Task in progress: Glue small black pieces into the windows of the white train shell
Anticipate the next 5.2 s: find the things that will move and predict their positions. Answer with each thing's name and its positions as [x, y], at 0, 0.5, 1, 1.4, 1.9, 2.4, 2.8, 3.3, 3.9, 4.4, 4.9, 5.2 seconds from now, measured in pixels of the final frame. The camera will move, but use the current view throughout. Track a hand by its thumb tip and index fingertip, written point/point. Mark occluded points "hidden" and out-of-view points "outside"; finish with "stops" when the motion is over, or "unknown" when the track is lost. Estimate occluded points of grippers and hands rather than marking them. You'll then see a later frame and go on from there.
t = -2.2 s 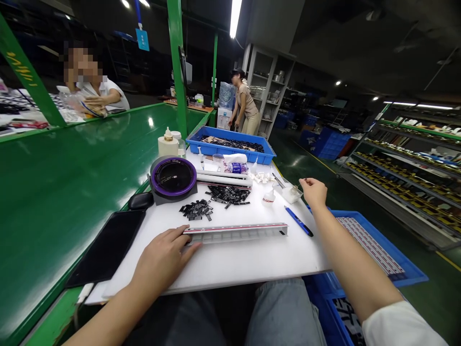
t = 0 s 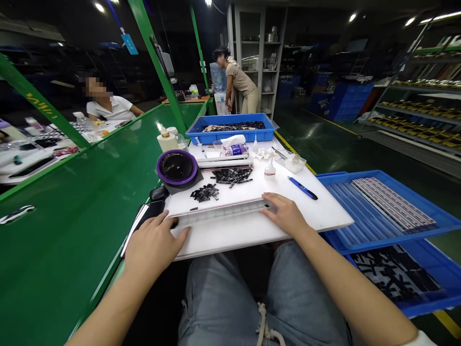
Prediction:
white train shell with red stripe: [220, 211] [220, 215] [217, 212] [207, 207] [210, 206] [208, 208] stops
small white glue bottle with red label: [270, 168] [270, 168] [270, 168] [272, 162] [292, 161] [289, 159] [288, 166] [278, 171] [275, 172] [275, 173] [277, 171] [283, 164]
left hand: [187, 226]/[175, 221] [253, 218]/[258, 211] [255, 211]/[262, 208] [246, 196]/[251, 196] [250, 194]/[253, 195] stops
right hand: [262, 209]/[260, 196] [265, 211]/[261, 196] [276, 174]/[281, 164] [269, 166]/[269, 162] [296, 159]/[290, 156] [295, 155]/[291, 160] [288, 160]/[287, 166] [272, 171]/[276, 179] [269, 171]/[273, 179] [268, 172]/[274, 179] [274, 168]/[276, 173] [287, 158]/[284, 164]

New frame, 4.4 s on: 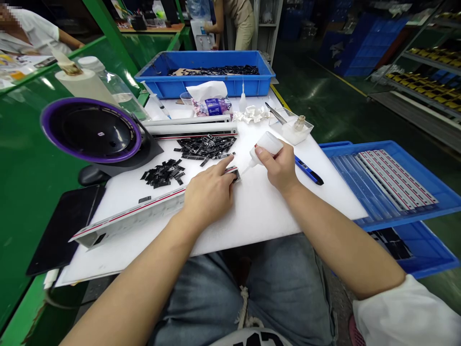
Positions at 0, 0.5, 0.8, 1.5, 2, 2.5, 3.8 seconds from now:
small white glue bottle with red label: [266, 149] [270, 146] [279, 134] [255, 142] [251, 145] stops
thin applicator stick: hidden hidden hidden hidden hidden [296, 114] [241, 175]
right hand: [254, 148]/[263, 159] [264, 141]/[267, 150] [288, 124]/[282, 134] [250, 149]/[255, 142] [273, 135]/[280, 124] [299, 107]/[300, 114] [249, 165]/[249, 170]

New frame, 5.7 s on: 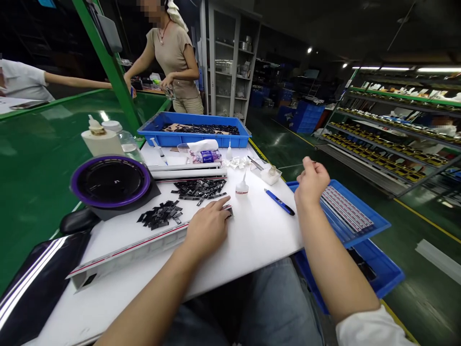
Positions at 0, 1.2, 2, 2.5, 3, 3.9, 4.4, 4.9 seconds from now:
white train shell with red stripe: [155, 246] [155, 245] [166, 235] [174, 233] [227, 243] [234, 254] [225, 247] [224, 243]
thin applicator stick: hidden [282, 165] [267, 185] [271, 186] hidden hidden hidden hidden
left hand: [224, 218]/[230, 219] [224, 217]/[230, 218] [226, 212]/[229, 212] [226, 215]/[227, 210] [263, 222]/[256, 222] [279, 234]/[275, 228] [265, 224]/[258, 229] [262, 225]/[256, 228]

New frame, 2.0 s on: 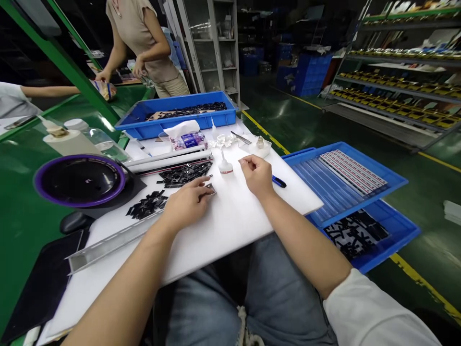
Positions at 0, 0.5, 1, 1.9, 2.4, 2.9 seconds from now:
white train shell with red stripe: [145, 227] [152, 224] [175, 232] [179, 244] [182, 235] [186, 231]
left hand: [208, 195]/[215, 195] [208, 199]/[212, 193] [225, 203]/[222, 203] [238, 214]/[241, 208] [232, 205]/[228, 210] [232, 205]/[228, 209]
right hand: [241, 162]/[239, 167] [246, 160]/[245, 166] [243, 162]/[243, 167] [243, 164]/[242, 168] [240, 183]/[227, 179] [236, 193]/[232, 193]

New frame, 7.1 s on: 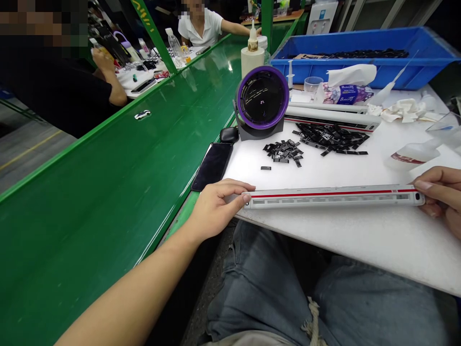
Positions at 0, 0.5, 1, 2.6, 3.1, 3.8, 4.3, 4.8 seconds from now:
white train shell with red stripe: [331, 197] [332, 198] [331, 197] [300, 179] [298, 178] [295, 176] [300, 180] [300, 180]
left hand: [253, 197]/[255, 198] [248, 192]/[255, 195] [254, 198]/[255, 198] [245, 186]/[248, 170] unknown

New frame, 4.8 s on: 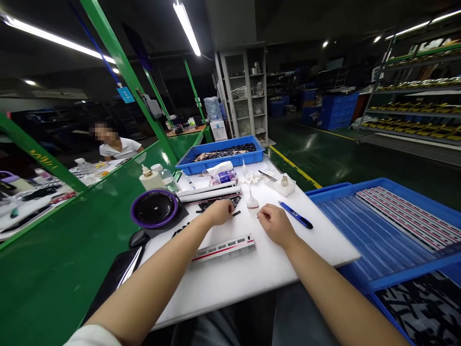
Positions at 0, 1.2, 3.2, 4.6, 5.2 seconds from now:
white train shell with red stripe: [210, 252] [210, 252] [210, 252] [190, 261] [187, 262]
small black window piece: hidden hidden [266, 298] [245, 238] [246, 236]
left hand: [237, 213]/[233, 210] outside/[236, 345] unknown
right hand: [259, 215]/[265, 223] [270, 239]/[274, 238] [266, 291]/[261, 302] [259, 239]/[254, 239] [252, 208]/[252, 202]

